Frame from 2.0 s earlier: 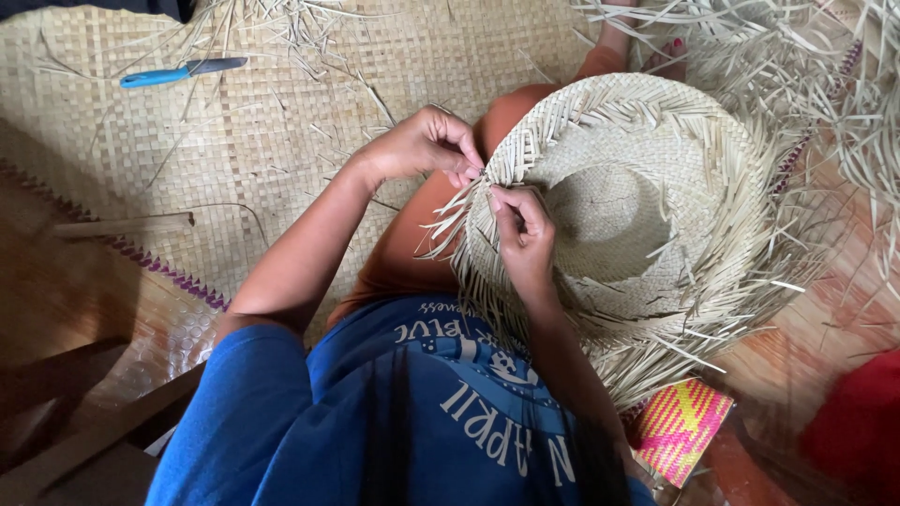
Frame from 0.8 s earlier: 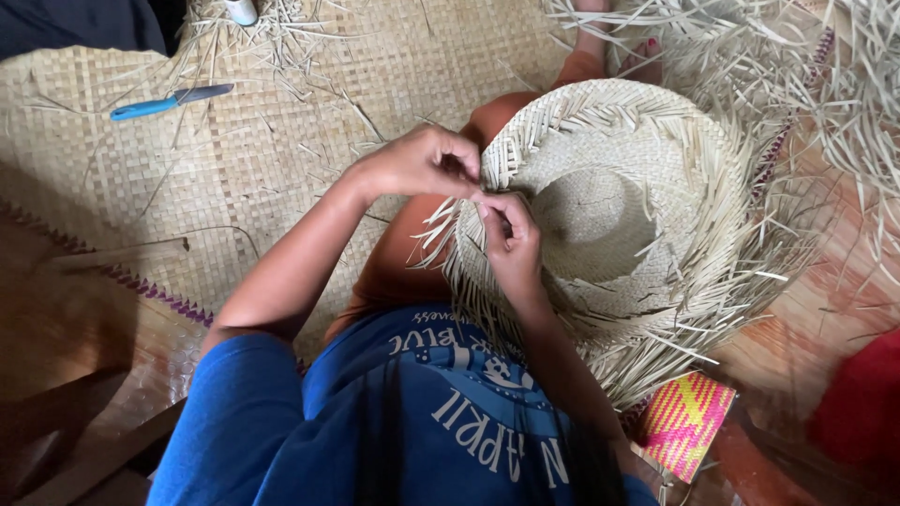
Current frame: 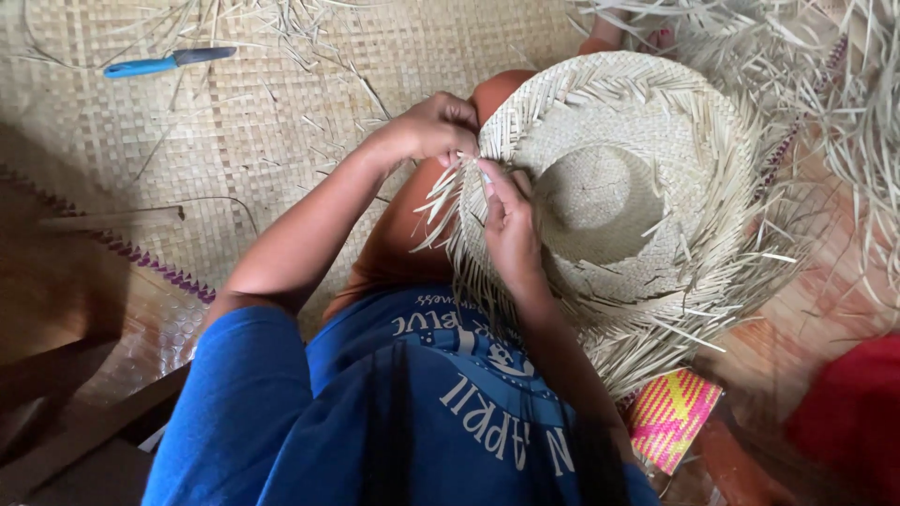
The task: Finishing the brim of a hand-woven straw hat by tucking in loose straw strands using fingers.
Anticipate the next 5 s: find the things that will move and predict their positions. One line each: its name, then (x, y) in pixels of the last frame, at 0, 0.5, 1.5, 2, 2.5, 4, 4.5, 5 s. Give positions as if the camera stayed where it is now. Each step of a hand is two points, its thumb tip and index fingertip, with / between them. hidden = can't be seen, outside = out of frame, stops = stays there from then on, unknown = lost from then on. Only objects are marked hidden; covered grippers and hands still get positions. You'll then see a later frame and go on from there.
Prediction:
woven straw hat: (607, 195) (597, 186) (594, 181) (588, 179) stops
left hand: (472, 151)/(470, 149) (461, 145)/(458, 137) (464, 148)/(461, 143) (466, 157)/(462, 143) (455, 158)/(458, 144) (450, 165)/(459, 154) (429, 145)/(443, 125) (450, 158)/(450, 154)
right hand: (494, 193)/(481, 159) (494, 212)/(470, 172) (488, 200)/(469, 166) (483, 192)/(462, 168) (482, 189)/(465, 164) (472, 178)/(457, 169) stops

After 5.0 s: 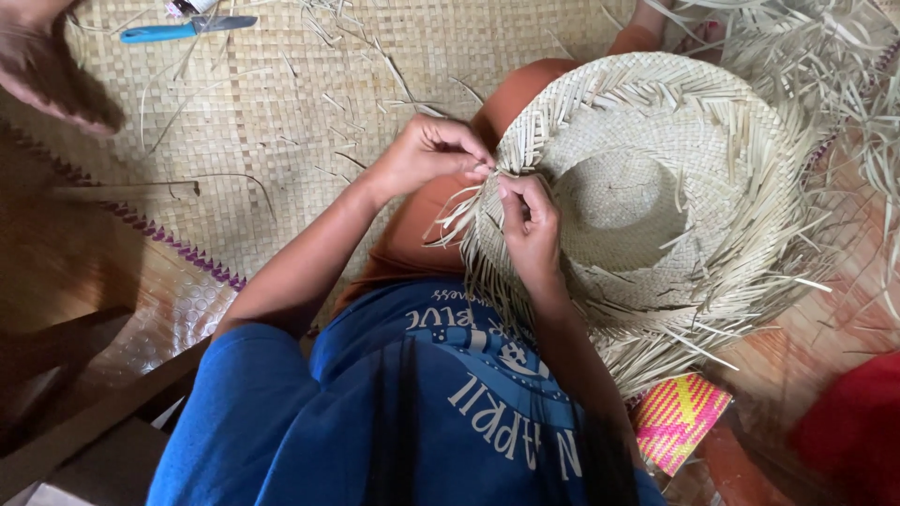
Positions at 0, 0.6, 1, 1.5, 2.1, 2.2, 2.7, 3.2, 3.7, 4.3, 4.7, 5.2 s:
woven straw hat: (626, 200) (627, 203) (627, 200) (625, 203) (682, 353) (681, 337) (632, 203) (623, 191) (620, 189) (619, 182) stops
left hand: (483, 167)/(483, 162) (480, 173)/(482, 164) (487, 166)/(491, 154) (486, 180)/(494, 169) (579, 280)/(578, 275) (576, 262)/(574, 260) (506, 159)/(504, 161) (486, 166)/(481, 164) (484, 158)/(478, 165) (492, 145)/(483, 159) (488, 166)/(483, 160) (484, 163)/(481, 157)
right hand: (502, 187)/(496, 179) (499, 191)/(495, 184) (501, 188)/(498, 179) (498, 191)/(495, 185) (583, 319)/(583, 288) (586, 321)/(583, 280) (535, 220)/(518, 188) (518, 215)/(498, 184) (517, 218)/(495, 188) (525, 222)/(507, 191) (510, 205)/(491, 177) (510, 205)/(488, 176)

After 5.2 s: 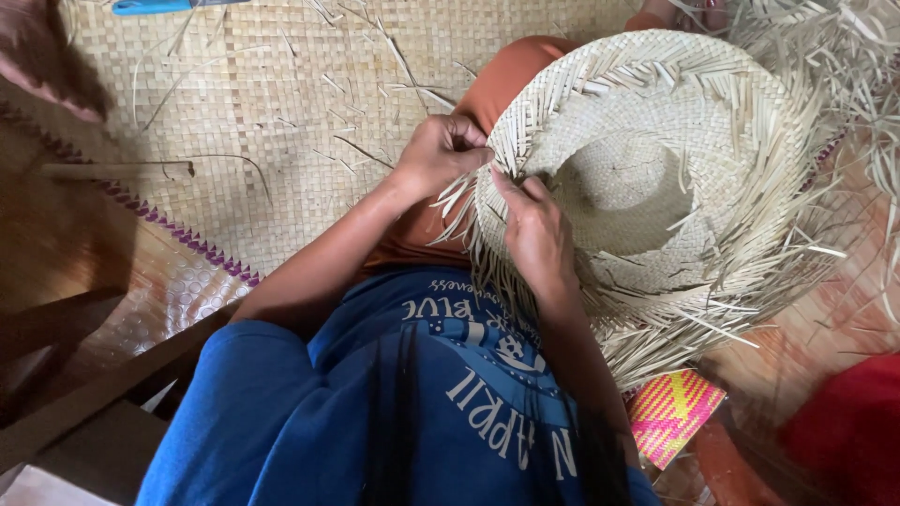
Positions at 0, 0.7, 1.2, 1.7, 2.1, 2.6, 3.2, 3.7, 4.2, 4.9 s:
left hand: (490, 160)/(487, 153) (488, 155)/(486, 145) (470, 168)/(486, 151) (475, 166)/(485, 149) (482, 174)/(484, 153) (469, 168)/(479, 168) (475, 168)/(476, 163) (487, 158)/(479, 162) (507, 155)/(482, 161) (491, 168)/(490, 156)
right hand: (517, 205)/(494, 174) (502, 189)/(489, 167) (510, 192)/(485, 173) (497, 183)/(482, 167) (497, 178)/(488, 172) (498, 177)/(492, 173) (499, 181)/(493, 174) (499, 181)/(494, 174) (498, 185)/(490, 176) (513, 195)/(501, 171)

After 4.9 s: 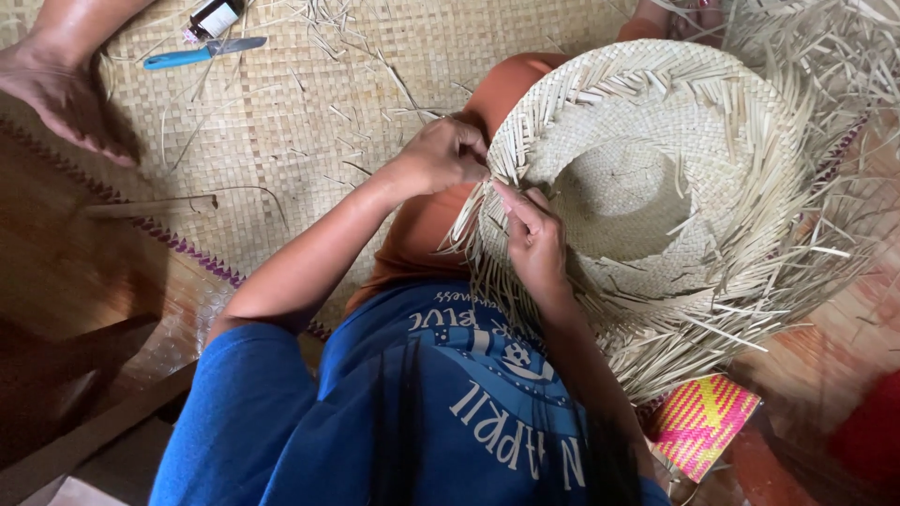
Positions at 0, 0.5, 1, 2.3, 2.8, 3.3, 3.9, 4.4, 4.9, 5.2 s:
woven straw hat: (630, 190) (626, 191) (617, 176) (604, 165) (622, 178) (636, 187) (644, 190) (643, 187) stops
small white tool: hidden hidden hidden (554, 240) (578, 243) hidden hidden (587, 217) hidden hidden
left hand: (486, 179)/(485, 168) (480, 158)/(479, 156) (478, 163)/(476, 161) (509, 138)/(509, 115) (521, 138)/(517, 122) (495, 139)/(511, 140) (426, 157)/(436, 150) (508, 87)/(506, 109) (522, 127)/(527, 121) (524, 124)/(532, 117)
right hand: (509, 204)/(495, 182) (538, 231)/(519, 205) (494, 195)/(492, 185) (530, 232)/(539, 221) (558, 231)/(566, 224) (617, 232)/(605, 222) (620, 221)/(604, 212) (588, 230)/(585, 195) (540, 202)/(532, 154) (541, 201)/(532, 144)

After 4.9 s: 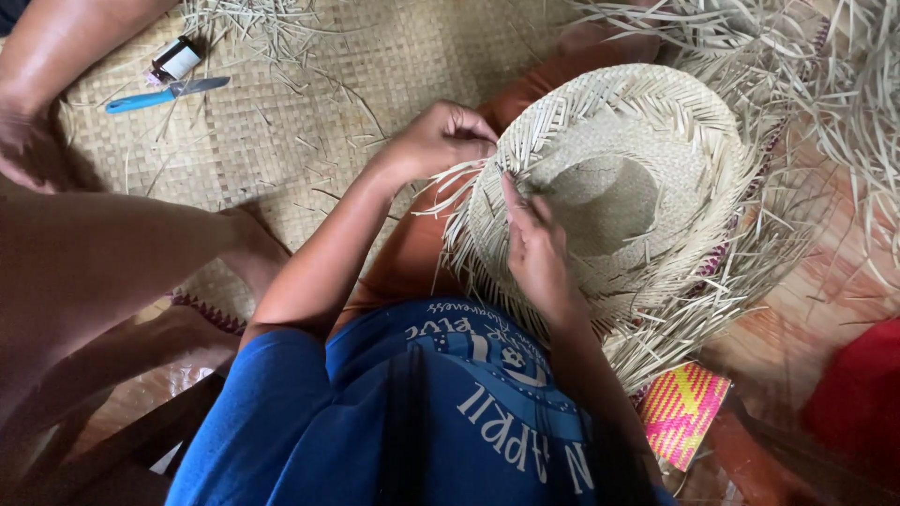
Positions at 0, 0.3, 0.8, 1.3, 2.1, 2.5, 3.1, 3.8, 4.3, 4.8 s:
right hand: (513, 222)/(503, 178) (514, 221)/(503, 170) (525, 213)/(508, 165) (506, 206)/(500, 172) (517, 206)/(500, 152) (517, 196)/(502, 154) (508, 187)/(500, 160) (504, 188)/(502, 164) stops

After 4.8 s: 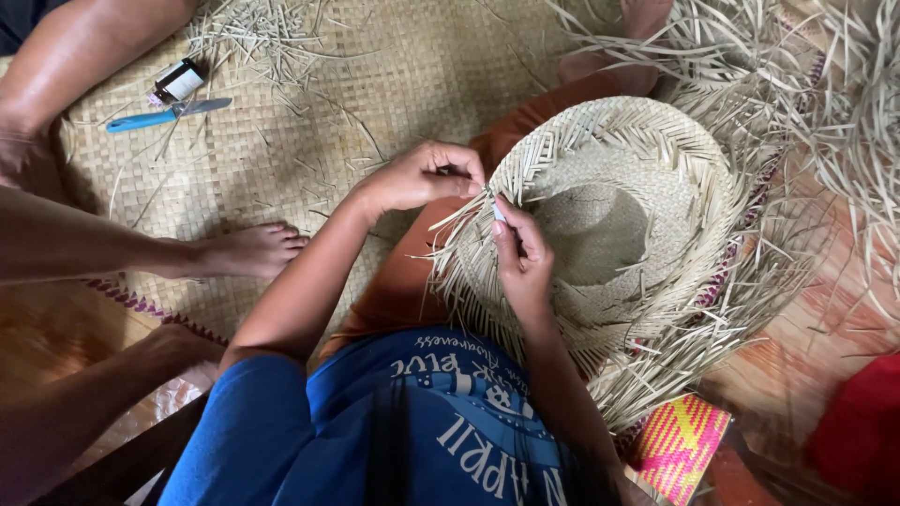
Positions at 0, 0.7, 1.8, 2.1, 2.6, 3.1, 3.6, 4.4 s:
left hand: (481, 192)/(481, 192) (481, 194)/(482, 188) (478, 182)/(478, 173) (477, 182)/(477, 174) (477, 166)/(484, 144) (470, 168)/(472, 157) (464, 178)/(468, 163) (466, 180)/(468, 168)
right hand: (498, 225)/(497, 203) (494, 224)/(489, 191) (487, 225)/(488, 193) (486, 239)/(485, 193) (519, 261)/(495, 214) (516, 271)/(497, 222) (499, 231)/(476, 190) (491, 226)/(478, 192)

